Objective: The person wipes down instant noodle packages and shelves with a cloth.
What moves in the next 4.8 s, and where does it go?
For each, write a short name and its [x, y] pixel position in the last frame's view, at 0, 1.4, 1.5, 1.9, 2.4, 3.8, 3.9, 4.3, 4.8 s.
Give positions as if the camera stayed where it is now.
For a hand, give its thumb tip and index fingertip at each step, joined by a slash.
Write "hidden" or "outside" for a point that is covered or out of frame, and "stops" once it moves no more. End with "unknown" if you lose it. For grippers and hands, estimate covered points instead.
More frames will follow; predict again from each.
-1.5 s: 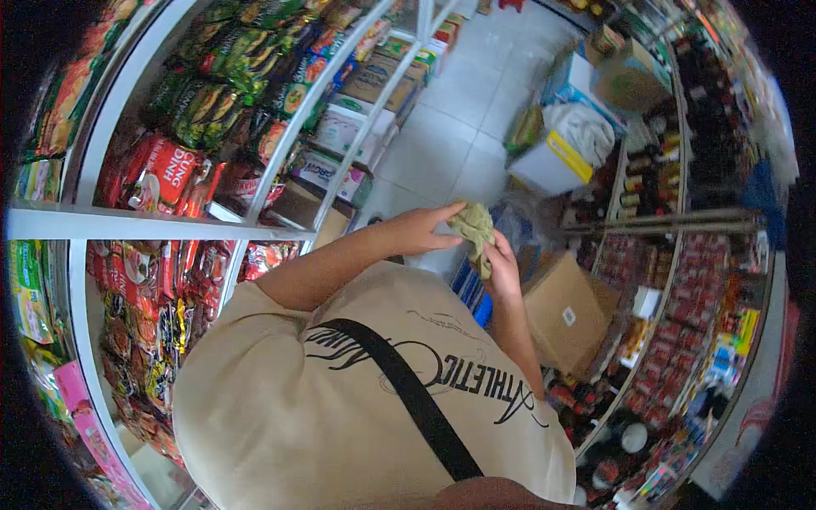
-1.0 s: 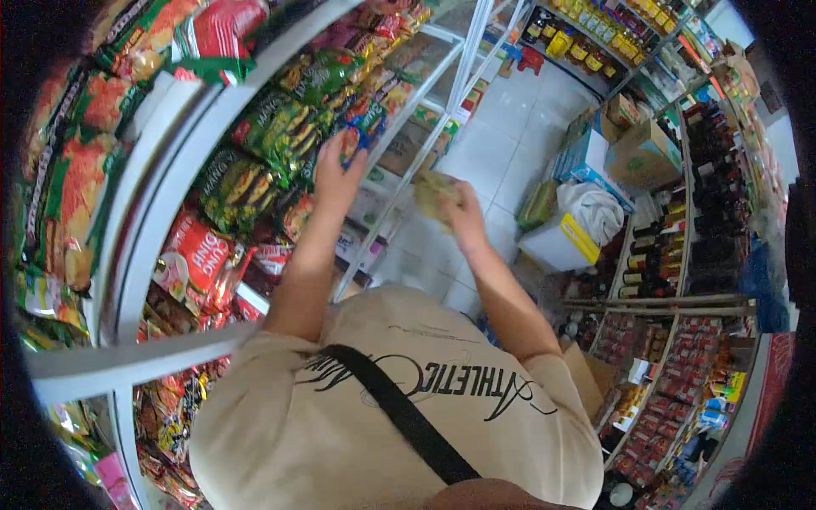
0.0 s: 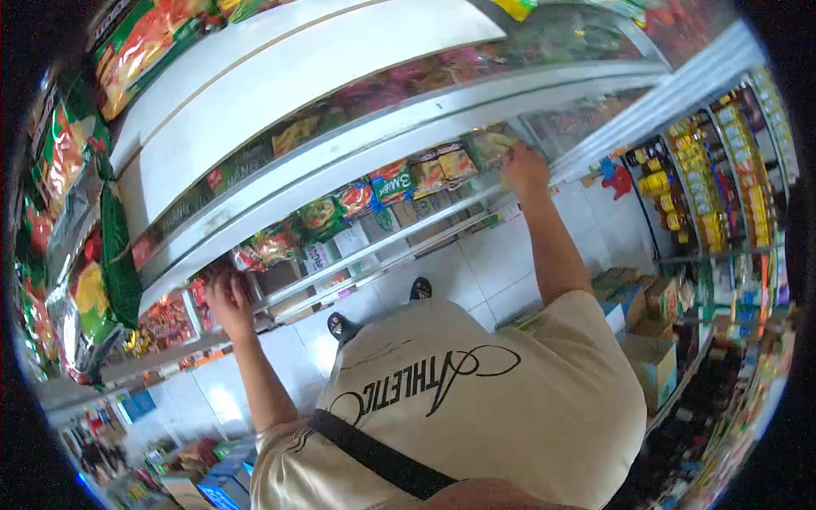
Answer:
olive green cloth: [492, 148] [193, 320] [197, 314] [324, 244] [496, 149] [611, 28] [643, 37] [622, 30] hidden
left hand: [234, 281]/[221, 274] [213, 309]/[201, 301] [216, 297]/[205, 291] [315, 232]/[313, 225] [303, 250]/[289, 233] [360, 197]/[325, 142] [361, 200]/[314, 141] [350, 204]/[316, 143] [339, 217]/[308, 150]
right hand: [507, 156]/[518, 149] [350, 215]/[350, 192] [348, 216]/[348, 194] [345, 257]/[335, 224] [513, 152]/[516, 143] [624, 40]/[618, 14] [649, 38]/[646, 25] [633, 38]/[630, 28] unknown

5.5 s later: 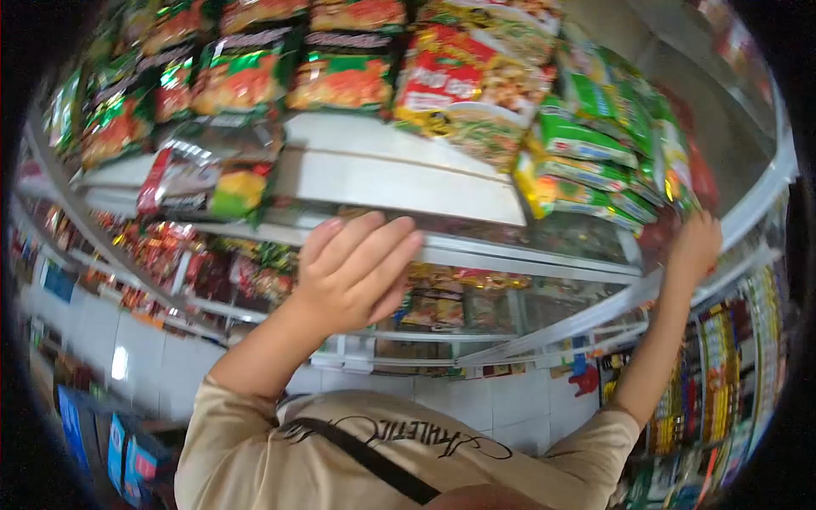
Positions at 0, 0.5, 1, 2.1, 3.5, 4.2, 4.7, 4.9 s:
olive green cloth: [699, 180] [669, 194] [650, 245] [599, 314] [190, 378] [218, 367] [209, 363] [227, 359]
light green Suon Heo noodle packet: [673, 159] [649, 180] [636, 196] [589, 244] [212, 378] [236, 411] [220, 406] [209, 397]
left hand: [394, 274]/[409, 237] [408, 278]/[413, 234] [441, 362]/[470, 341] [239, 420]/[224, 381] [218, 398]/[213, 379] [244, 444]/[229, 417] [224, 436]/[203, 404] [205, 419]/[210, 402]
right hand: [684, 220]/[693, 216] [661, 189]/[676, 171] [623, 241]/[669, 228] [514, 273]/[563, 247] [207, 388]/[189, 379] [228, 375]/[219, 365] [222, 378]/[211, 366] [235, 380]/[225, 365]

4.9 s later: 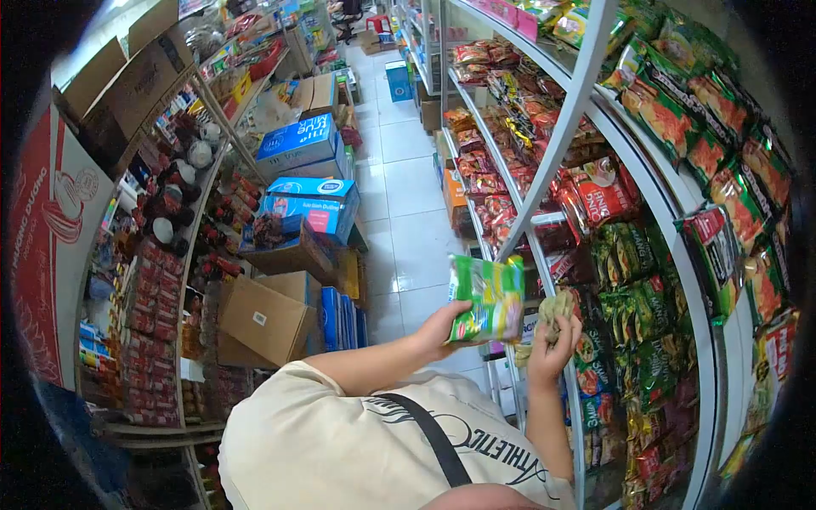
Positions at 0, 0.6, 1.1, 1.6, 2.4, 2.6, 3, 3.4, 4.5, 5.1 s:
olive green cloth: [553, 315] [571, 322] [547, 332] [514, 344] [531, 332] [563, 307] [475, 298] [415, 289] hidden hidden
light green Suon Heo noodle packet: [486, 300] [501, 322] [512, 334] [496, 312] [516, 305] [501, 310] [460, 305] [466, 303] [520, 299] [667, 429]
left hand: [473, 306]/[485, 303] [490, 325]/[504, 329] [501, 322]/[497, 296] [496, 300]/[524, 307] [513, 310]/[528, 331] [495, 316]/[519, 332] [431, 298]/[449, 294] [443, 299]/[433, 280] [479, 289]/[503, 294] [544, 325]/[583, 336]
right hand: [536, 327]/[548, 315] [565, 334]/[575, 320] [552, 333]/[524, 329] [503, 342]/[512, 327] [531, 322]/[542, 313] [567, 303]/[576, 295] [476, 320]/[477, 300] [468, 318]/[496, 285] [541, 353]/[591, 304] [654, 472]/[680, 462]

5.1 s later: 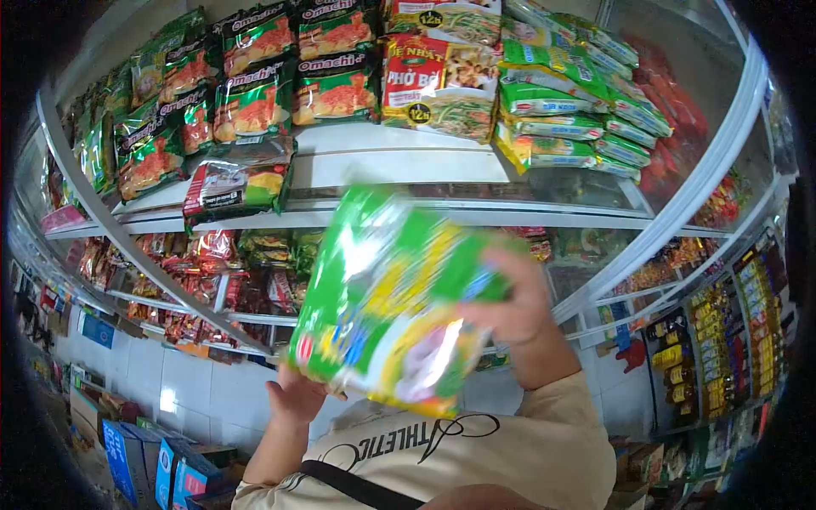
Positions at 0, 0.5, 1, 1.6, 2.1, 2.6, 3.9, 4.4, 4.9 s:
olive green cloth: hidden [307, 350] [270, 367] [271, 384] [268, 392] [249, 393] [259, 359] [243, 368] [243, 365]
light green Suon Heo noodle packet: [398, 301] [573, 31] [564, 37] [564, 37] [564, 37] [564, 37] hidden hidden hidden
green and black Omachi noodle packet: [240, 185] [240, 185] [240, 185] [240, 185] [240, 185] [207, 197] [229, 399] [255, 385] [248, 378]
left hand: [261, 386]/[301, 335] [247, 376]/[282, 351] [236, 389]/[250, 369] [266, 410]/[263, 383] [282, 410]/[268, 388] [265, 411]/[248, 388] [223, 413]/[230, 400] [243, 381]/[257, 372] [238, 371]/[250, 361]
right hand: [462, 311]/[461, 279] [591, 50]/[597, 36] [607, 39]/[611, 10] [526, 310]/[499, 234] [449, 377]/[416, 98] [252, 206]/[201, 175] [244, 344]/[241, 336] [250, 376]/[237, 366] [251, 370]/[240, 359]

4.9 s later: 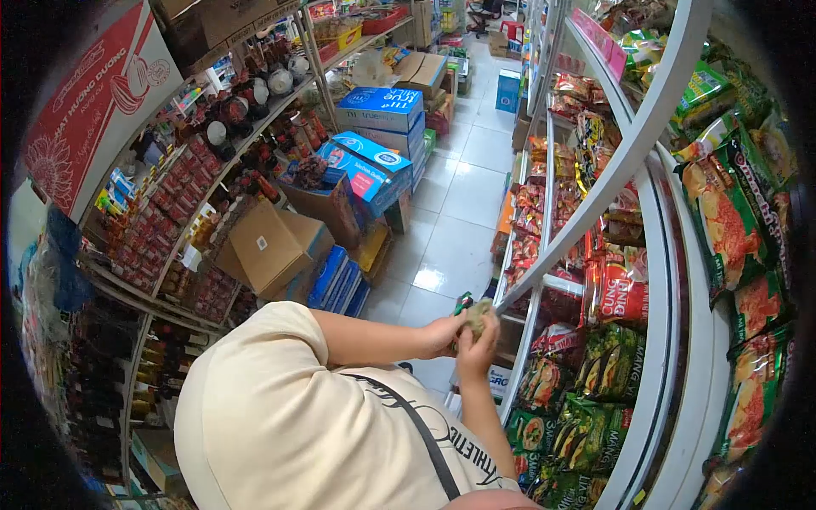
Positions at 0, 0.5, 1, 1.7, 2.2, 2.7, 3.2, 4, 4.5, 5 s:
olive green cloth: [476, 319] [480, 314] [491, 311] [501, 309] [502, 312] [507, 359] [517, 309] [499, 326] [480, 326] [484, 328]
green and black Omachi noodle packet: [460, 319] [463, 321] [480, 291] [488, 300] [486, 296] [493, 319] [501, 344] [479, 276] [720, 295] [746, 362]
left hand: [469, 310]/[480, 325] [471, 315]/[479, 322] [481, 289]/[487, 293] [491, 298]/[493, 290] [489, 297]/[489, 290] [479, 295]/[485, 303] [505, 343]/[500, 327] [479, 273]/[478, 274] [734, 367]/[748, 223] unknown
right hand: [468, 327]/[483, 317] [474, 325]/[488, 315] [482, 325]/[497, 313] [490, 321]/[504, 311] [491, 324]/[505, 315] [531, 318]/[519, 305] [520, 325]/[508, 317] [511, 324]/[513, 309] [494, 315]/[495, 301] [498, 314]/[499, 302]

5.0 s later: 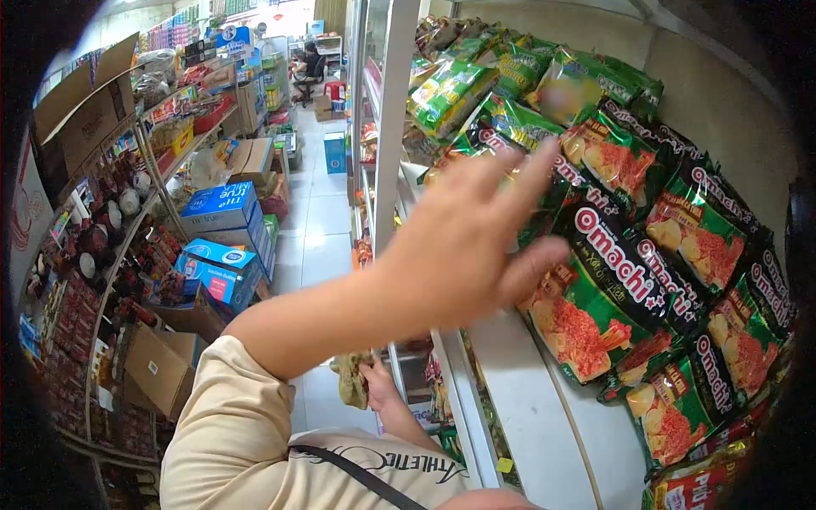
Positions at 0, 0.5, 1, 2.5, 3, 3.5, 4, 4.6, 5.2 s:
olive green cloth: [353, 377] [353, 374] [356, 375] [369, 376] [372, 373] [364, 379] [369, 374] [364, 379] [364, 378]
green and black Omachi noodle packet: [485, 150] [505, 182] [333, 282] [350, 374] [349, 372] [345, 361] [350, 368] [337, 371] [325, 366]
left hand: [549, 250]/[545, 144] [502, 229]/[487, 134] [320, 294]/[318, 246] [344, 369]/[345, 359] [338, 363]/[353, 362] [334, 357]/[346, 351] [337, 361]/[348, 354] [324, 360]/[335, 364] [301, 357]/[318, 358]
right hand: [358, 361]/[356, 351] [359, 362]/[355, 354] [369, 360]/[365, 351] [368, 361]/[369, 357] [369, 363]/[378, 358] [363, 366]/[366, 359] stops

